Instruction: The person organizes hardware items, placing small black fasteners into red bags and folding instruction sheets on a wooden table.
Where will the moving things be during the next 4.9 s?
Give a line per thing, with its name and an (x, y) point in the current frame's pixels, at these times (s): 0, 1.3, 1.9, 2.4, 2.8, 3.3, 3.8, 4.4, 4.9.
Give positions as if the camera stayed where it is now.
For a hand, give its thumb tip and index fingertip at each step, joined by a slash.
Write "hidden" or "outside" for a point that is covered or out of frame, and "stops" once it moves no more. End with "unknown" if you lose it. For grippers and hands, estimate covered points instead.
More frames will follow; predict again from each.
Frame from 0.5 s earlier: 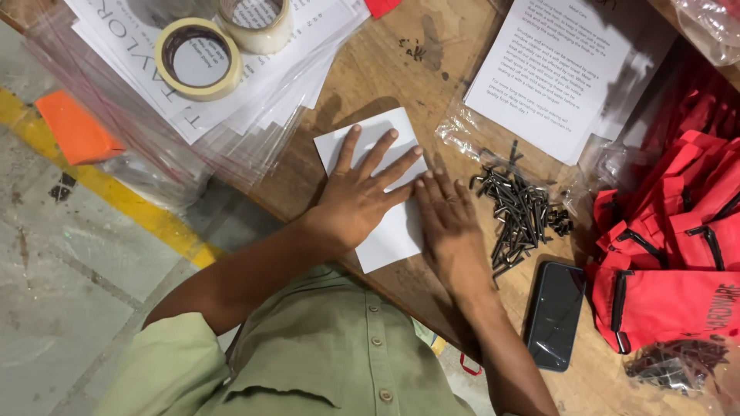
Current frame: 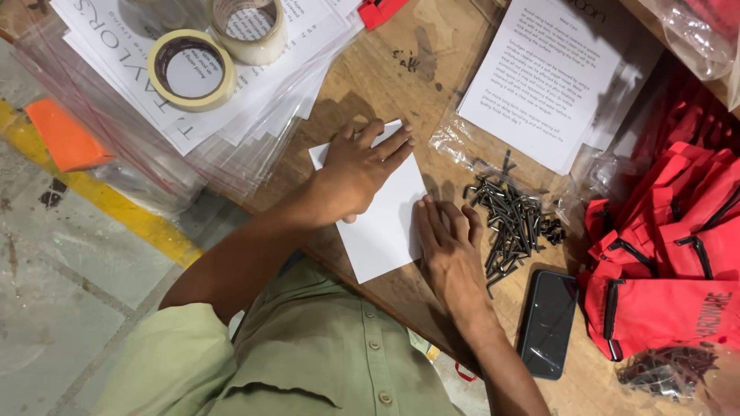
folded white instruction sheet: (376, 202) (386, 193) (370, 206) (428, 168) (417, 208) (416, 209) (411, 214) (409, 216) (428, 238)
left hand: (344, 217)/(406, 141) (348, 199)/(408, 126) (396, 182)/(430, 178) (391, 150)/(391, 158) (370, 167)/(386, 170) (379, 169)/(381, 159) (376, 175)/(381, 164) (383, 177)/(385, 168) (401, 193)/(398, 181)
right hand: (430, 239)/(425, 197) (436, 218)/(448, 207) (442, 208)/(444, 193) (453, 186)/(452, 182) (463, 195)/(458, 198) (470, 201)/(459, 196) (380, 214)/(387, 175) (379, 222)/(400, 183) (411, 232)/(421, 197)

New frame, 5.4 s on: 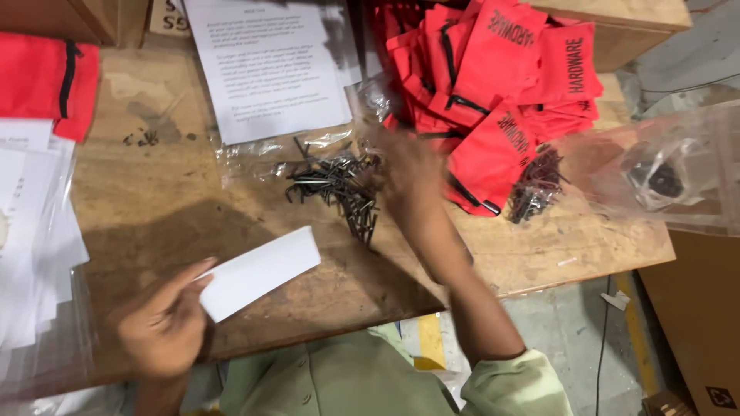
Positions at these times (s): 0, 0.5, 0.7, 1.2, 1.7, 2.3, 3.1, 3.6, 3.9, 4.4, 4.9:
folded white instruction sheet: (259, 273) (236, 297) (171, 278) (144, 317) (301, 261) (277, 271) (286, 261) (286, 260) (287, 259) (283, 254) (264, 260)
red HARDWARE zipper pouch: (493, 158) (490, 173) (386, 164) (137, 239) (170, 256) (158, 248) (180, 246) (187, 252) (184, 248) (168, 247) (160, 260)
left hand: (206, 280)/(203, 262) (182, 299)/(174, 285) (94, 312)/(76, 309) (53, 325)/(50, 306) (221, 294)/(200, 270) (205, 284)/(203, 275) (222, 297)/(227, 275) (228, 298)/(233, 283) (234, 289)/(230, 280) (228, 291)/(217, 285) (224, 261)/(213, 254)
right hand: (371, 181)/(387, 150) (502, 151)/(511, 135) (380, 193)/(370, 156) (196, 237)/(188, 207) (334, 262)/(326, 247) (304, 271)/(292, 265) (300, 260)/(295, 245) (300, 260)/(296, 246) (296, 264)/(293, 245) (293, 266)/(290, 242) (273, 276)/(277, 239)

